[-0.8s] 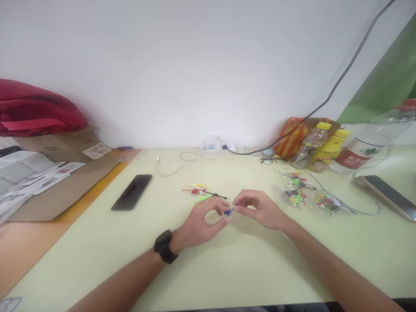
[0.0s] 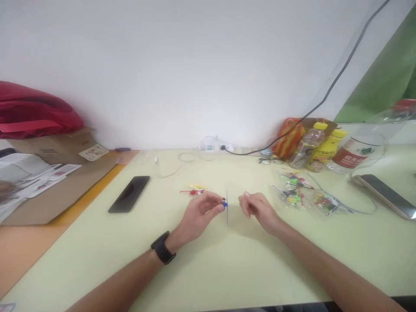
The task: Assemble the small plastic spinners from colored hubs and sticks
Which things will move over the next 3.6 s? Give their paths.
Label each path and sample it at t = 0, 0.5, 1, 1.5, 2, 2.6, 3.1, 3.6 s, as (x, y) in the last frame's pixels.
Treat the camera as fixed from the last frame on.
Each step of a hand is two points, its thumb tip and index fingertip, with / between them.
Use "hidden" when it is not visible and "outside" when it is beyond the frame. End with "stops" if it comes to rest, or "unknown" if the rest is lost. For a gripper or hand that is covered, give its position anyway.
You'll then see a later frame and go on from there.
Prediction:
blue plastic spinner: (226, 205) (226, 205) (221, 200) (227, 206) (228, 205) (231, 206) (237, 207) (239, 209)
black plastic spinner: (213, 195) (213, 195) (213, 195) (213, 195) (213, 195) (213, 196) (227, 206) (227, 209)
yellow plastic spinner: (200, 189) (200, 189) (200, 189) (200, 189) (200, 189) (211, 198) (221, 205) (223, 206)
white plastic spinner: hidden hidden hidden hidden hidden (208, 197) (223, 211) (223, 211)
green plastic spinner: (201, 199) (201, 199) (201, 199) (201, 199) (201, 199) (202, 201) (215, 210) (216, 214)
red plastic spinner: (193, 192) (193, 192) (193, 192) (193, 192) (193, 192) (202, 203) (209, 211) (208, 214)
left hand: (225, 207)/(223, 203) (226, 208)/(224, 204) (218, 200)/(221, 197) (225, 208)/(226, 201) (228, 212)/(229, 204) (210, 202)/(215, 191) (226, 217)/(230, 201) (224, 222)/(228, 202)
right hand: (244, 193)/(250, 219) (237, 198)/(242, 205) (238, 197)/(243, 203) (231, 209)/(233, 209) (232, 207)/(232, 209) (234, 211)/(230, 206) (235, 211)/(229, 207) (236, 214)/(232, 212)

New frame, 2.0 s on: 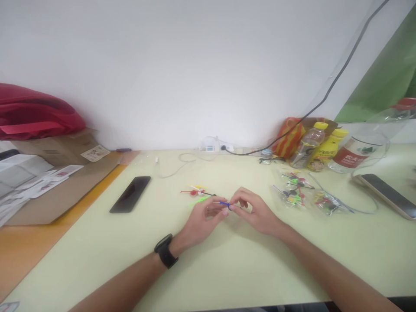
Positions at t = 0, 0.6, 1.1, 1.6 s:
blue plastic spinner: (228, 205) (232, 207) (238, 207) (239, 210)
black plastic spinner: (213, 195) (214, 197) (227, 206) (228, 209)
yellow plastic spinner: (200, 191) (212, 199) (221, 206) (223, 206)
white plastic spinner: hidden (208, 198) (223, 211) (223, 212)
green plastic spinner: (202, 199) (202, 201) (215, 211) (216, 214)
red plastic spinner: (194, 192) (203, 203) (210, 212) (208, 214)
left hand: (228, 212)/(229, 205) (211, 202)/(215, 192) (226, 218)/(230, 202) (224, 222)/(228, 203)

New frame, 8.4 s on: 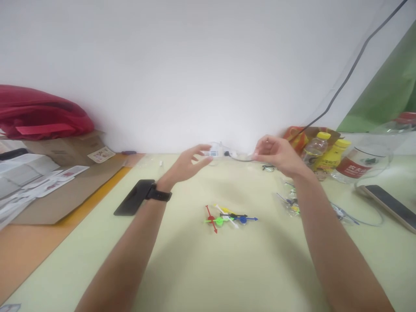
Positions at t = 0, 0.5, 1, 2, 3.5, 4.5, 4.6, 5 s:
clear plastic bag: (233, 162) (232, 182) (226, 175) (227, 166) (211, 171) (229, 181) (229, 181) (226, 189)
left hand: (212, 159)/(213, 151) (219, 182)/(216, 186) (208, 171)/(208, 175) (207, 175)/(210, 169) (212, 164)/(211, 167) (212, 171)/(241, 176) (215, 173)/(241, 177) (226, 184)/(238, 182)
right hand: (254, 158)/(257, 151) (248, 168)/(248, 168) (250, 170)/(250, 175) (252, 164)/(255, 170) (224, 185)/(211, 182) (241, 162)/(243, 163) (242, 162)/(245, 163) (246, 163)/(237, 173)

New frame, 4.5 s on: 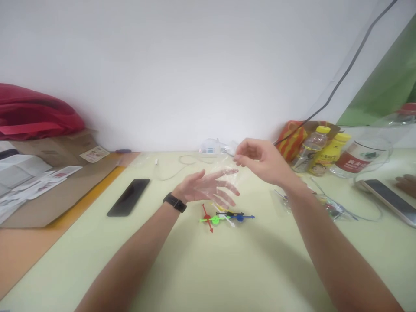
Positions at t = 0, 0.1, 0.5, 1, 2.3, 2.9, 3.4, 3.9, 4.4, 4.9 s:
yellow plastic spinner: (222, 210) (222, 210) (222, 210) (222, 210) (222, 210) (222, 210) (222, 210) (222, 210) (222, 206) (234, 177)
white plastic spinner: (223, 216) (223, 216) (223, 216) (223, 216) (223, 216) (223, 216) (223, 216) (223, 216) (222, 212) (229, 180)
clear plastic bag: (224, 179) (224, 179) (221, 188) (219, 188) (221, 165) (220, 166) (219, 171) (207, 160) (204, 161) (210, 170)
left hand: (206, 170)/(238, 174) (209, 171)/(237, 175) (220, 183)/(234, 180) (221, 189)/(233, 188) (227, 190)/(229, 151) (212, 184)/(215, 150) (219, 191)/(220, 156) (198, 174)/(200, 154) (197, 172)/(202, 157) (201, 187)/(208, 164)
right hand: (236, 159)/(238, 160) (237, 159)/(241, 161) (241, 160)/(233, 171) (251, 188)/(224, 178) (236, 157)/(223, 159) (240, 156)/(238, 160) (234, 164)/(231, 163) (220, 187)/(221, 189) (216, 203)/(215, 203) (233, 170)/(235, 169)

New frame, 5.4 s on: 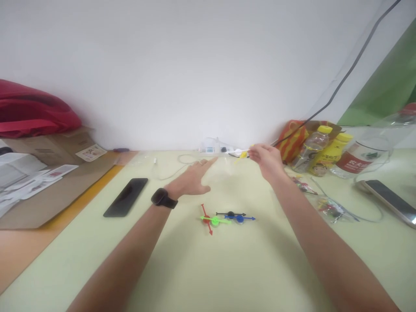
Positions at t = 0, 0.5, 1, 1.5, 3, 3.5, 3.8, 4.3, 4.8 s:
blue plastic spinner: (240, 219) (240, 219) (240, 219) (240, 219) (240, 219) (247, 212) (245, 203) (237, 151) (231, 163)
black plastic spinner: (231, 215) (231, 215) (231, 215) (231, 215) (235, 211) (236, 208) (237, 197) (239, 150) (231, 160)
yellow plastic spinner: (244, 155) (242, 157) (238, 159) (233, 163) (206, 176) (220, 188) (222, 187) hidden hidden
white plastic spinner: (237, 153) (236, 155) (232, 157) (227, 162) (207, 171) (218, 183) (217, 183) hidden hidden
clear plastic bag: (221, 166) (219, 164) (220, 169) (221, 171) (209, 164) (218, 173) (219, 175) (223, 177) (224, 178)
left hand: (208, 187)/(220, 158) (209, 182)/(216, 153) (213, 185)/(224, 155) (217, 187)/(227, 157) (212, 167)/(212, 171) (222, 184)/(221, 175) (224, 192)/(223, 175) (229, 191)/(229, 179) (231, 193)/(232, 179)
right hand: (252, 148)/(253, 149) (249, 151)/(251, 152) (245, 151)/(247, 151) (235, 157)/(238, 153) (243, 217)/(241, 211) (240, 220)/(237, 209) (240, 206)/(243, 198) (229, 156)/(238, 151) (231, 166)/(234, 167)

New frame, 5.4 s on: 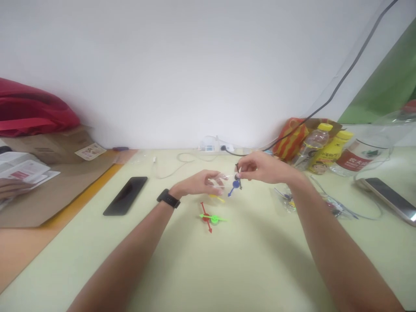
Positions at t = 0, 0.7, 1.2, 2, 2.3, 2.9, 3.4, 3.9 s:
blue plastic spinner: (236, 185) (232, 181) (225, 182) (213, 178) (214, 179) (216, 184) (217, 184) hidden
black plastic spinner: (238, 176) (234, 175) (225, 176) (215, 175) (217, 176) (219, 182) (220, 182) (217, 180)
yellow plastic spinner: (214, 196) (228, 189) (225, 188) hidden hidden hidden hidden hidden
green plastic spinner: (214, 219) (214, 219) (214, 219) (214, 219) (215, 219) (230, 156) (226, 170) (223, 178)
clear plastic bag: (227, 182) (230, 176) (224, 175) (215, 171) (217, 172) (220, 177) (220, 176) (218, 174)
left hand: (225, 194)/(230, 182) (223, 197)/(230, 178) (222, 190)/(224, 166) (223, 187)/(223, 176) (225, 186)/(223, 173) (228, 192)/(226, 184) (228, 192)/(224, 188) (223, 187)/(222, 182)
right hand: (238, 177)/(240, 177) (244, 162)/(235, 154) (233, 167)/(222, 166) (227, 211)/(229, 206) (230, 222)/(232, 221) (241, 153)/(238, 155) (235, 166)/(230, 171) (207, 211)/(208, 208)

